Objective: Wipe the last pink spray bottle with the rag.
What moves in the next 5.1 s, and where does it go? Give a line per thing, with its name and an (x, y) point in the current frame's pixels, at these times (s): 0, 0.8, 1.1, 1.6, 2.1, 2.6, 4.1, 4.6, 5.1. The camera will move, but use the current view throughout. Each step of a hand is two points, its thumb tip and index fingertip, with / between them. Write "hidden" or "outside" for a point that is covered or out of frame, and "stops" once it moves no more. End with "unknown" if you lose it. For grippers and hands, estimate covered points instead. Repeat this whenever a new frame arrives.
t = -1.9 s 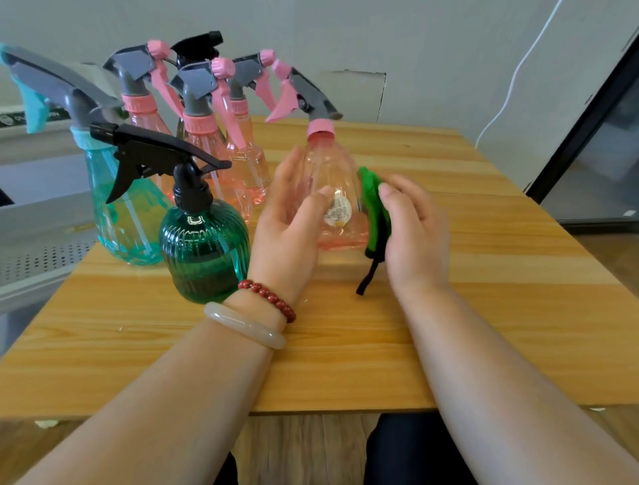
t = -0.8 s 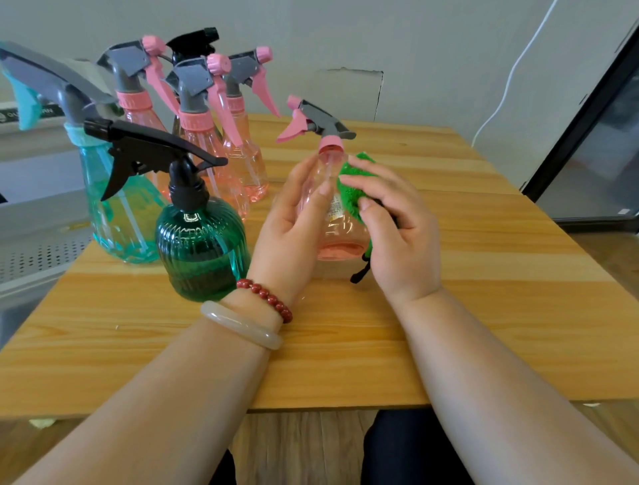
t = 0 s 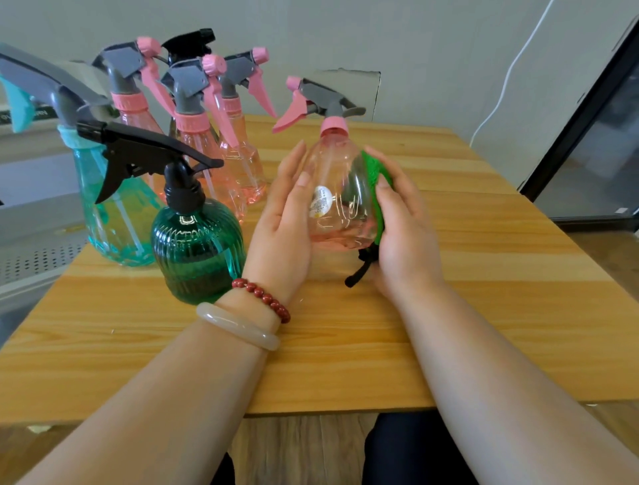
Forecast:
pink spray bottle with grey head: (337, 188) (349, 202) (338, 200) (339, 195) (344, 200) (352, 200) (347, 196) (353, 203) (350, 195)
green rag with black trim: (375, 195) (372, 198) (356, 195) (366, 198) (371, 207) (387, 198) (368, 199) (381, 193) (383, 195)
left hand: (306, 172)/(313, 138) (323, 183)/(334, 158) (316, 176)/(329, 154) (301, 182)/(320, 163) (355, 196)/(326, 166) (329, 178)/(327, 164) (347, 183)/(337, 175) (336, 183)/(341, 176) (314, 177)/(337, 176)
right hand: (372, 181)/(360, 152) (369, 189)/(360, 157) (360, 187)/(345, 162) (367, 183)/(351, 156) (371, 179)/(360, 158) (385, 174)/(373, 146) (371, 183)/(365, 146) (384, 179)/(378, 143) (382, 183)/(384, 140)

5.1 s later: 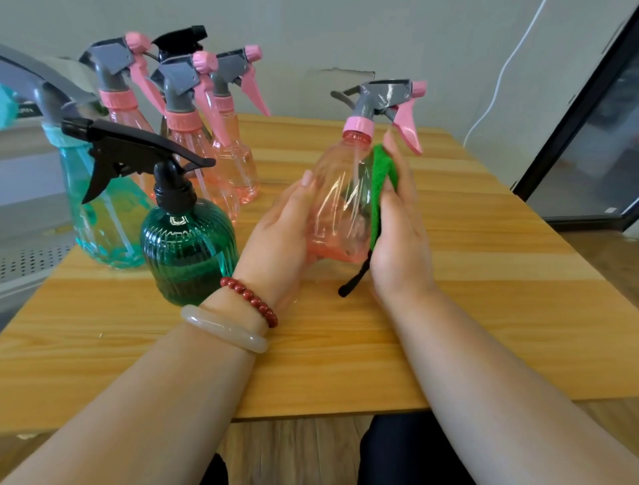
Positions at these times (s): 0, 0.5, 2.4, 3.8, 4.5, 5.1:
pink spray bottle with grey head: (344, 195) (337, 182) (348, 197) (312, 179) (321, 167) (333, 204)
green rag with black trim: (377, 195) (375, 197) (384, 193) (356, 189) (369, 186) (376, 191)
left hand: (308, 177)/(331, 176) (303, 161)/(321, 173) (362, 203)/(337, 183) (297, 171)/(317, 172) (340, 180)/(298, 119) (370, 251)/(359, 159)
right hand: (377, 182)/(378, 139) (375, 172)/(356, 146) (379, 164)/(374, 165) (359, 182)/(356, 150) (367, 171)/(356, 162) (375, 161)/(344, 171)

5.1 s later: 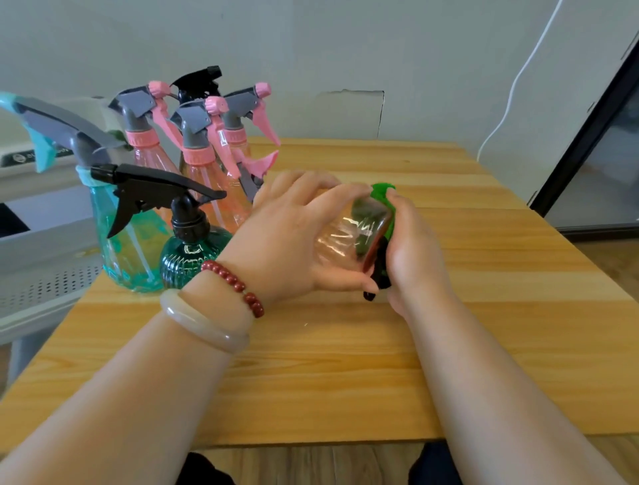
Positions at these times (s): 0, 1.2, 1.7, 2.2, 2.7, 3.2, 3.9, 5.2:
pink spray bottle with grey head: (339, 232) (352, 267) (342, 261) (352, 254) (357, 251) (362, 237) (342, 219) (341, 219)
green rag with black trim: (381, 218) (385, 262) (388, 261) (402, 266) (396, 268) (407, 251) (375, 222) (390, 231)
left hand: (377, 280)/(365, 187) (348, 234)/(353, 219) (372, 246)/(351, 218) (382, 250)/(369, 212) (386, 276)/(368, 213) (389, 275)/(364, 195) (376, 253)/(350, 179) (377, 253)/(339, 173)
right hand: (380, 189)/(350, 200) (383, 232)/(360, 237) (377, 223)/(361, 230) (400, 220)/(385, 237) (404, 231)/(388, 221) (409, 212)/(392, 203) (376, 224)/(369, 181) (389, 218)/(373, 178)

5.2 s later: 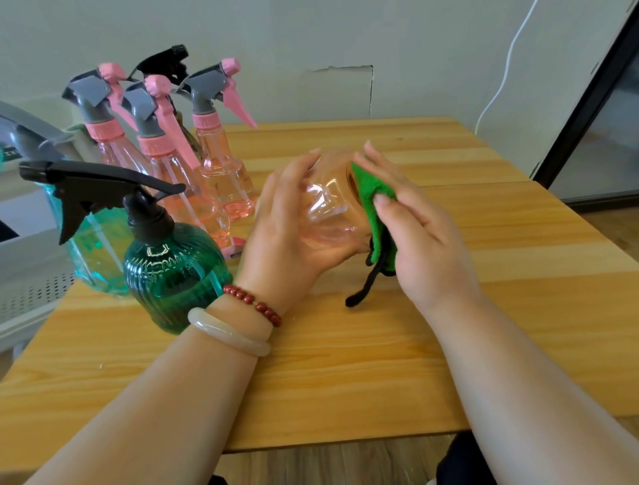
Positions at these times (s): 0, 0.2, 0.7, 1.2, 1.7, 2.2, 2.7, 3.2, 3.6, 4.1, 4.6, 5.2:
pink spray bottle with grey head: (321, 203) (326, 204) (340, 210) (341, 218) (338, 212) (330, 200) (329, 195) (336, 208) (337, 207) (312, 192) (344, 206) (380, 186)
green rag with black trim: (374, 212) (381, 215) (388, 205) (386, 215) (384, 207) (386, 228) (382, 243) (404, 207) (380, 270) (393, 268) stops
left hand: (363, 238)/(316, 153) (374, 246)/(325, 155) (364, 230)/(340, 161) (370, 233)/(347, 166) (360, 222)/(334, 166) (348, 210)/(320, 157) (340, 207)/(315, 154) (350, 221)/(327, 166) (342, 225)/(317, 164) (302, 207)/(276, 150) (337, 223)/(325, 160) (364, 191)/(328, 169)
right hand: (373, 198)/(352, 154) (380, 200)/(357, 158) (388, 192)/(369, 150) (389, 201)/(353, 170) (383, 196)/(363, 152) (376, 186)/(377, 148) (374, 179)/(355, 183) (384, 168)/(381, 187) (381, 231)/(371, 225) (393, 212)/(385, 195) (347, 201)/(363, 146) (384, 203)/(417, 165)

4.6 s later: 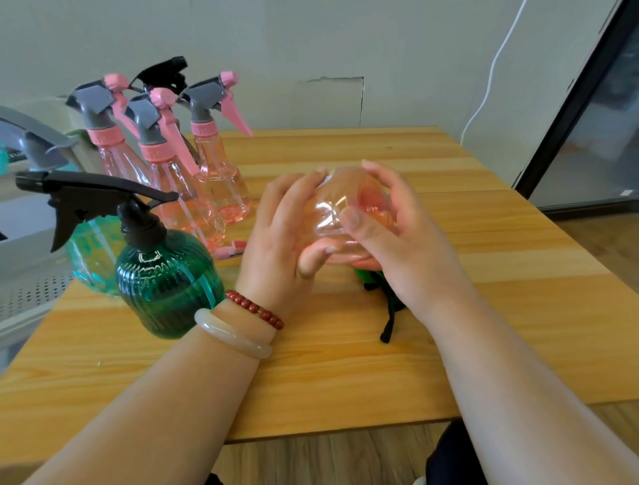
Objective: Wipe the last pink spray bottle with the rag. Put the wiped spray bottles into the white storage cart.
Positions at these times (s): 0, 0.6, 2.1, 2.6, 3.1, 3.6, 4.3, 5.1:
pink spray bottle with grey head: (334, 212) (368, 193) (120, 295) outside outside outside outside outside
dark green ribbed spray bottle: (166, 273) (166, 273) (166, 273) (166, 273) (100, 270) (95, 266) (111, 265) (105, 248)
left hand: (328, 227)/(317, 169) (353, 198)/(320, 177) (193, 354)/(111, 208) outside outside outside outside outside
right hand: (337, 207)/(352, 157) (371, 209)/(401, 174) (230, 225)/(211, 226) (88, 267)/(117, 225) (92, 221)/(95, 206) (76, 212)/(102, 202) (96, 218)/(113, 217) (88, 201)/(100, 207)

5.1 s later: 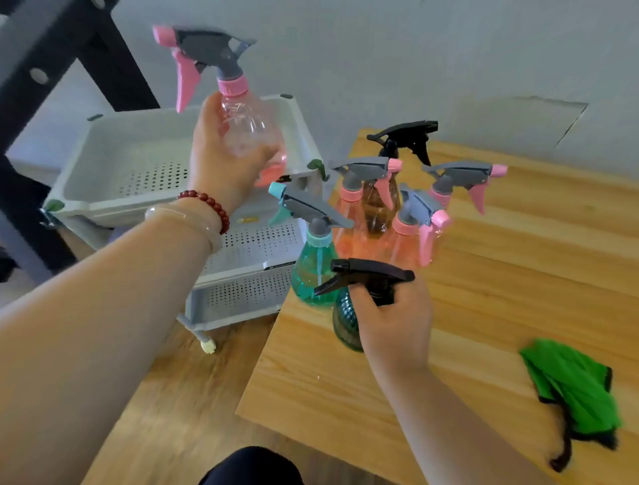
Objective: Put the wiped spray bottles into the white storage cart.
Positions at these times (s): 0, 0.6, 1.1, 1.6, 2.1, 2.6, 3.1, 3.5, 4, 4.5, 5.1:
pink spray bottle with grey head: (248, 132) (221, 104) (184, 104) (171, 100) (219, 114) (215, 74) (214, 62) outside (154, 17) (195, 80) (216, 104)
dark green ribbed spray bottle: (354, 313) (361, 305) (361, 305) (361, 305) (353, 305) (351, 299) (352, 264) (287, 99) (243, 15) (252, 90) (255, 103)
left hand: (275, 144)/(236, 99) (257, 124)/(214, 72) (216, 126)/(176, 64) (200, 126)/(167, 56) (246, 136)/(204, 72) (240, 88)/(203, 47) (234, 70)/(208, 34) (203, 10)/outside (179, 27)/outside (206, 87)/(196, 58) (220, 112)/(217, 94)
right hand: (358, 281)/(356, 278) (357, 278)/(407, 254) (352, 277)/(418, 247) (354, 270)/(399, 238) (360, 266)/(365, 246) (352, 262)/(348, 260) (348, 187)/(367, 204) outside outside (243, 47)/(245, 50) (248, 62)/(241, 63)

